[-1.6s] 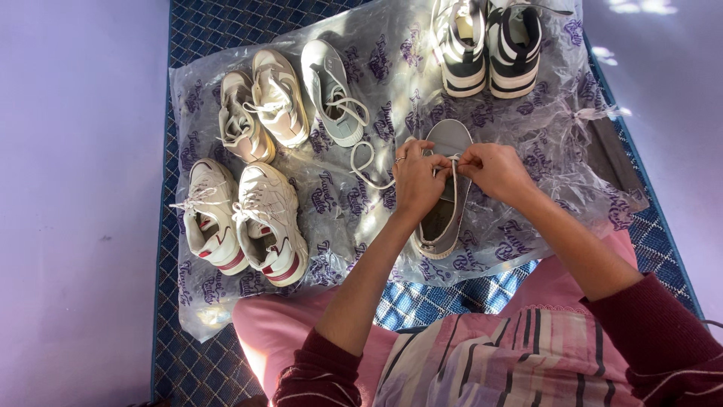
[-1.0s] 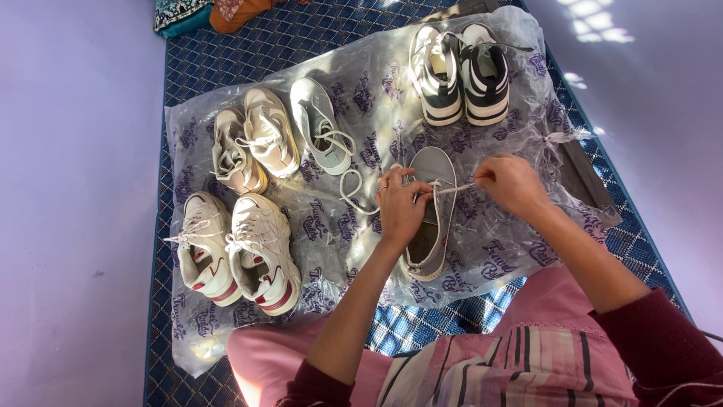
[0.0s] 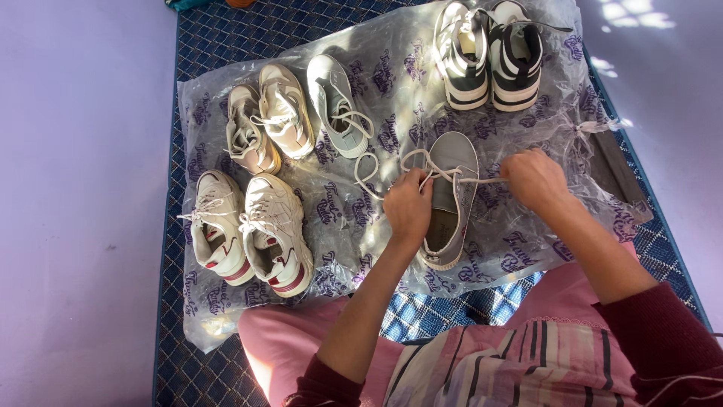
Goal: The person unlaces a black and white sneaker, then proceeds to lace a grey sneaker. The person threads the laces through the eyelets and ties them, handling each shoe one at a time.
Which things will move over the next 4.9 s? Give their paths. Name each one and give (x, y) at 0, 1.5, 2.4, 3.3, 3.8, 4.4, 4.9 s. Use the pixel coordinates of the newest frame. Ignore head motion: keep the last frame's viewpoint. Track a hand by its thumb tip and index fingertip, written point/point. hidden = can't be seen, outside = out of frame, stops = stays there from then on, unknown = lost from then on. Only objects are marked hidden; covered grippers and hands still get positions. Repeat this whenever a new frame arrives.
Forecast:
left hand: (430, 179)/(423, 178) (427, 181)/(422, 175) (425, 178)/(420, 176) (427, 177)/(419, 177) (425, 178)/(417, 178) (419, 182)/(423, 168) (411, 180)/(410, 177)
right hand: (514, 181)/(507, 175) (467, 183)/(470, 173) (472, 180)/(469, 169) (469, 184)/(469, 174) (498, 179)/(499, 175) (473, 188)/(478, 176) (478, 187)/(481, 182)

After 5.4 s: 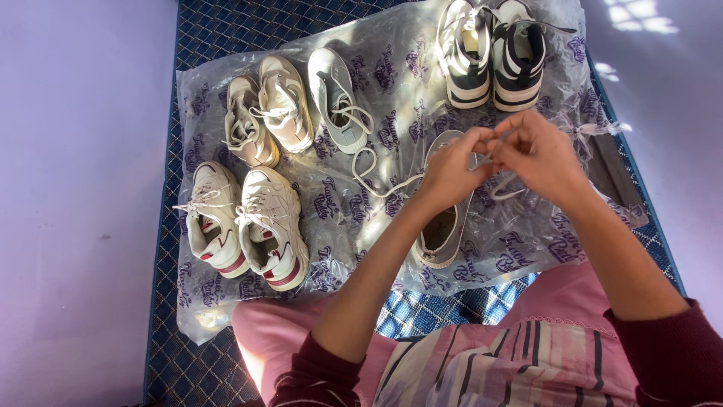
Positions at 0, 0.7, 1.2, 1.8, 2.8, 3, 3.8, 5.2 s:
white shoelace: (412, 181) (453, 169) (460, 171) (458, 172) (465, 176) (444, 170) (433, 173) (441, 177)
left hand: (495, 167)/(491, 136) (478, 86)/(475, 60) (429, 106)/(430, 96) (472, 141)/(463, 132) (459, 160)/(458, 156) (436, 176)/(426, 164) (421, 180)/(427, 176) (424, 181)/(426, 179)
right hand: (497, 146)/(505, 135) (473, 129)/(475, 110) (536, 120)/(539, 124) (472, 162)/(476, 131) (470, 158)/(475, 151) (465, 164)/(467, 156) (442, 183)/(446, 177) (465, 168)/(458, 160)

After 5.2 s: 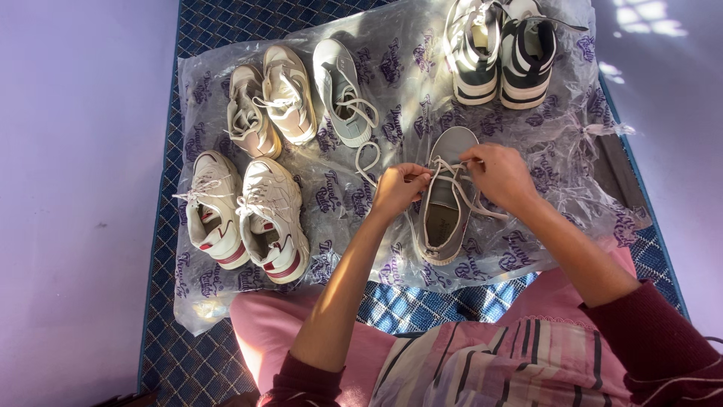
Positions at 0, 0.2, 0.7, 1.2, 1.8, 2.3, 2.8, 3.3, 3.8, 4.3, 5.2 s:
white shoelace: (446, 173) (447, 173) (432, 174) (441, 173) (431, 174) (436, 174) (443, 174) (443, 174) (437, 175) (412, 182) (428, 173)
left hand: (428, 176)/(430, 175) (428, 176)/(429, 175) (389, 165)/(389, 163) (424, 175)/(428, 167) (386, 166)/(389, 162) (413, 171)/(416, 168) (425, 184)/(427, 171) (429, 181)/(428, 175) (413, 174)/(413, 172) (367, 192)/(366, 187) (417, 185)/(416, 181)
right hand: (471, 164)/(464, 156) (473, 168)/(460, 159) (489, 176)/(461, 160) (481, 177)/(456, 164) (477, 172)/(457, 165) (475, 170)/(458, 164) (476, 166)/(461, 165) (477, 168)/(460, 164) (477, 169)/(458, 165) (477, 170)/(459, 166) (459, 199)/(459, 166)

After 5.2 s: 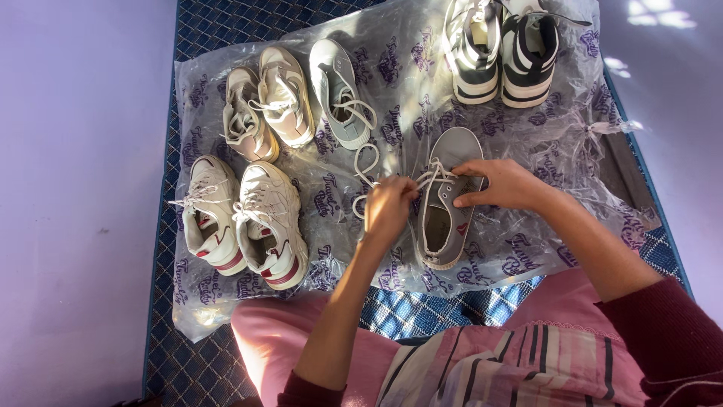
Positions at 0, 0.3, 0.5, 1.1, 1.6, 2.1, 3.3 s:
grey canvas sneaker: (447, 199) (445, 200) (452, 201) (455, 201) (458, 202) (463, 206) (463, 206)
white shoelace: (425, 179) (427, 177) (429, 182) (434, 183) (433, 179) (445, 183) (435, 175)
left hand: (414, 191)/(413, 188) (417, 194)/(416, 191) (414, 194)/(412, 192) (425, 208)/(430, 193) (419, 142)/(418, 138) (463, 137)/(462, 134) (400, 150)/(392, 149)
right hand: (456, 205)/(455, 172) (444, 208)/(461, 173) (465, 203)/(474, 196) (471, 199)/(471, 191) (474, 169)/(465, 159) (463, 143)/(475, 134) (489, 156)/(488, 143)

